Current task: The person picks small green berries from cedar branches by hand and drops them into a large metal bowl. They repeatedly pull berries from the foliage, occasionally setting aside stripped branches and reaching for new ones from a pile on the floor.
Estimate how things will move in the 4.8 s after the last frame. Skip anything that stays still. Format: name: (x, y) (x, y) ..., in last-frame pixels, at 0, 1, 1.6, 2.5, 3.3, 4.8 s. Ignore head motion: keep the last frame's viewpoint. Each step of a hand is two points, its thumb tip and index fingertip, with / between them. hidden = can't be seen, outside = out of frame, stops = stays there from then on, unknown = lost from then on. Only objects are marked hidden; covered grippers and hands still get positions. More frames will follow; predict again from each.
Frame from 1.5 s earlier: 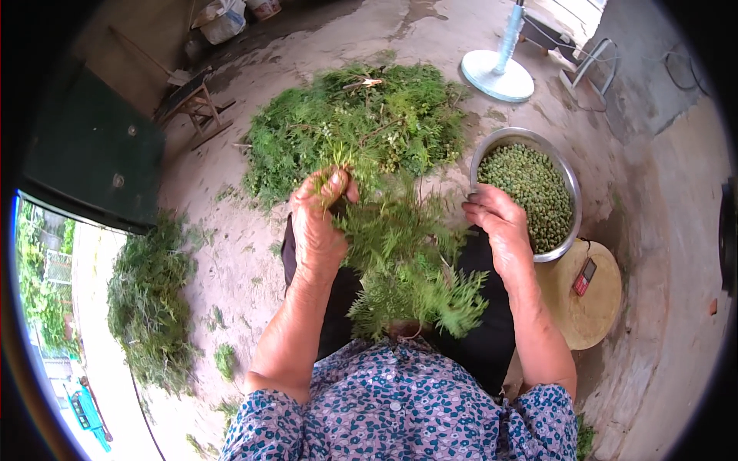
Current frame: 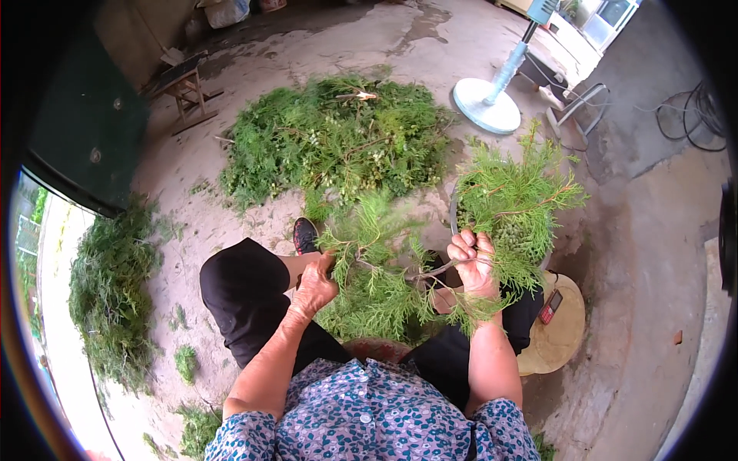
large forked cedar branch: (432, 263) (462, 252) (464, 246) (461, 248) (459, 251) (483, 191)
left hand: (330, 276)/(338, 253) (448, 220)/(452, 206) (443, 233)/(445, 230) (389, 199)/(396, 199) (421, 217)/(421, 217) (419, 271)/(418, 262)
right hand: (483, 232)/(477, 240) (466, 246)/(452, 236) (463, 252)/(448, 236) (472, 249)/(452, 236) (470, 240)/(452, 238) (551, 200)/(537, 192)

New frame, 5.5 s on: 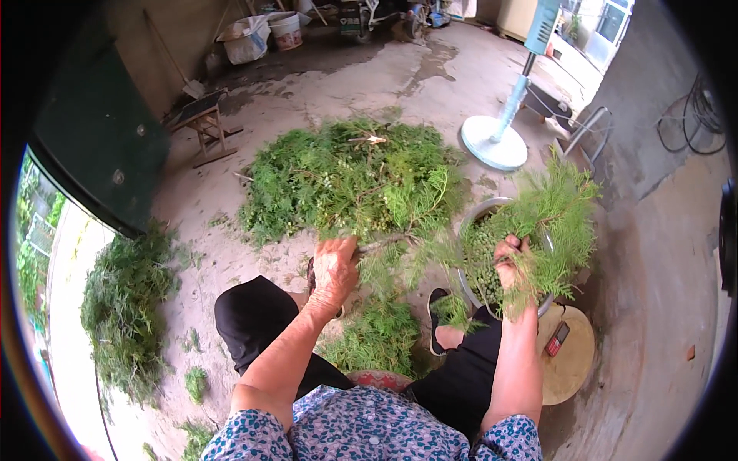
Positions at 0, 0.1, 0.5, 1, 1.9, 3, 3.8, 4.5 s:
large forked cedar branch: (461, 242) (456, 245) (419, 208) (349, 182) hidden hidden hidden hidden
leafy cedar sprig: hidden hidden hidden hidden hidden (422, 201) (409, 189) (349, 151)
left hand: (357, 257)/(354, 235) (358, 266)/(358, 246) (355, 279)/(355, 259) (352, 295)/(360, 290) (147, 309)/(154, 302) (325, 186)/(333, 186) (322, 178)/(328, 178) (352, 155)/(352, 149)
right hand: (529, 234)/(519, 234) (532, 235)/(520, 234) (529, 220)/(519, 220) (503, 243)/(498, 241) (481, 234)/(476, 229) (415, 224)/(418, 227) (423, 201)/(422, 205) (398, 206)/(395, 209)

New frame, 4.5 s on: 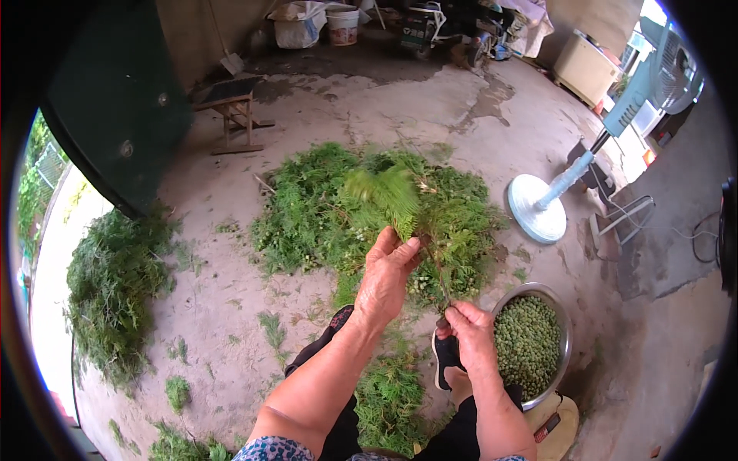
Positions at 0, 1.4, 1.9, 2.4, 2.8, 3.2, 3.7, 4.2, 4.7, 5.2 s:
leafy cedar sprig: (409, 230) (439, 259) (436, 267) (447, 272) (441, 275) (447, 268) (444, 268) (445, 275) stops
handful of green cedar berries: hidden hidden hidden hidden (477, 274) (479, 274) (483, 274) (486, 274) (491, 280) (497, 287)
left hand: (414, 241)/(412, 227) (435, 271)/(436, 261) (442, 274)/(439, 259) (432, 292)/(441, 281) (442, 288)/(445, 277) (440, 272)/(439, 268) (441, 267)/(437, 262) (445, 279)/(443, 278) (446, 286)/(446, 278) (443, 279)/(442, 278)
right hand: (450, 309)/(444, 309) (453, 279)/(466, 264) (480, 275)/(488, 265) (441, 286)/(454, 277) (480, 277)/(481, 268) (465, 279)/(470, 272) (455, 288)/(458, 280) (481, 277)/(487, 265) (458, 289)/(461, 271) (498, 273)/(495, 267)

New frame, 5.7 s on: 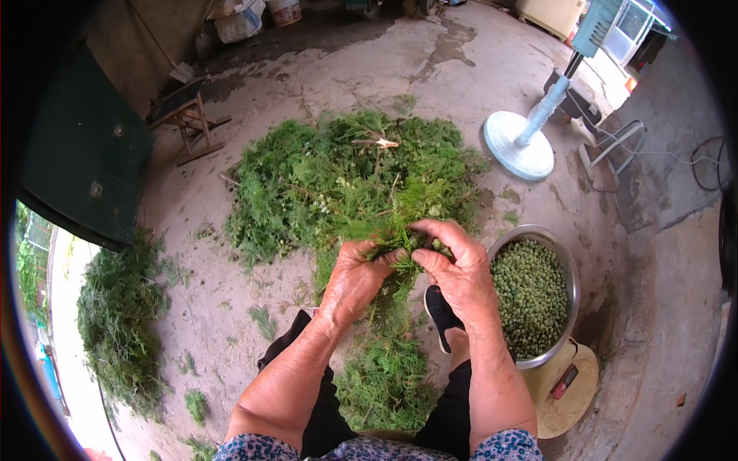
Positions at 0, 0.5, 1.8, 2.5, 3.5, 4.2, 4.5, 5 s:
leafy cedar sprig: (398, 240) (398, 240) (387, 237) (399, 249) (410, 266) stops
handful of green cedar berries: (439, 245) hidden (435, 256) (467, 244) hidden (495, 253) (491, 254) (485, 257)
left hand: (403, 253)/(405, 245) (400, 248)/(401, 248) (392, 241)/(396, 241) (419, 265)/(409, 259) (423, 283)/(421, 260) (416, 273)/(414, 260) stops
right hand: (413, 255)/(412, 231) (437, 240)/(438, 235) (406, 256)/(409, 242) (473, 221)/(466, 216) (459, 232)/(440, 230) (487, 226)/(489, 220) (449, 256)/(444, 239) (439, 262)/(432, 241)

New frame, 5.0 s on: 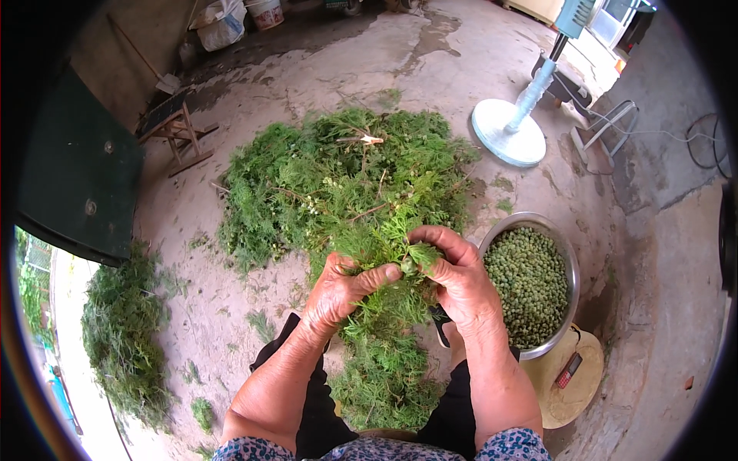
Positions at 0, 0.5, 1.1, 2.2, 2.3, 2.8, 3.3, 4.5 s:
leafy cedar sprig: (386, 263) (370, 251) (382, 264) (345, 268) (332, 261) (306, 270) (302, 261) hidden
handful of green cedar berries: (470, 250) (463, 253) (440, 283) hidden hidden hidden hidden hidden
left hand: (397, 268)/(396, 253) (382, 254)/(380, 244) (395, 274)/(394, 253) (317, 228)/(331, 230) (315, 240)/(323, 231) (302, 254)/(320, 205) (286, 227)/(287, 244) (303, 310)/(308, 297)
right hand: (420, 258)/(412, 236) (465, 230)/(456, 226) (423, 255)/(418, 254) (532, 246)/(535, 232) (549, 255)/(551, 243) (575, 266)/(578, 265) (490, 260)/(483, 244) (229, 279)/(223, 252)

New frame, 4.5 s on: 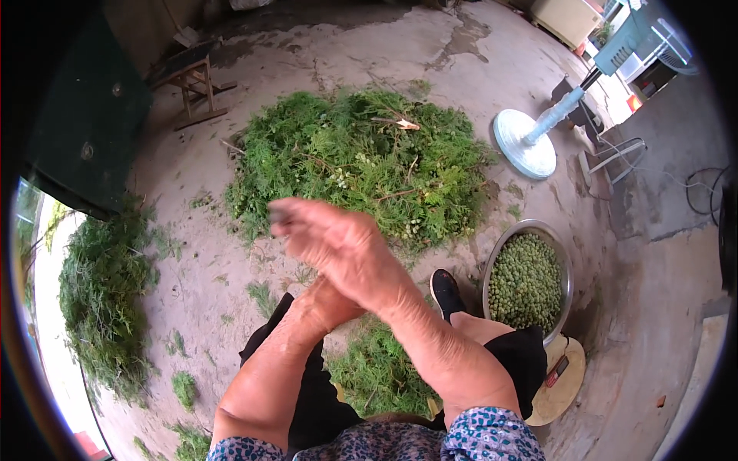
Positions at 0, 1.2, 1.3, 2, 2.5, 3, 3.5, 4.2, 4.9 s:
cedar sprig with pale berry clusters: (386, 225) (375, 223) (378, 223) (376, 229) (416, 198) (409, 310) (396, 376) (425, 401) (423, 404)
left hand: (360, 282)/(366, 269) (402, 322)/(410, 307) (406, 321)/(412, 305) (416, 334)/(420, 321) (409, 275)/(394, 270) (387, 349)/(381, 316) (407, 382)/(410, 352) (426, 405)/(420, 395) (421, 395)/(411, 405)
right hand: (304, 237)/(290, 206) (400, 239)/(401, 232) (415, 245)/(416, 236) (396, 263)/(400, 267) (430, 274)/(426, 276) (419, 379)/(413, 371) (442, 415)/(441, 404) (467, 389)/(473, 383) (501, 376)/(505, 361)

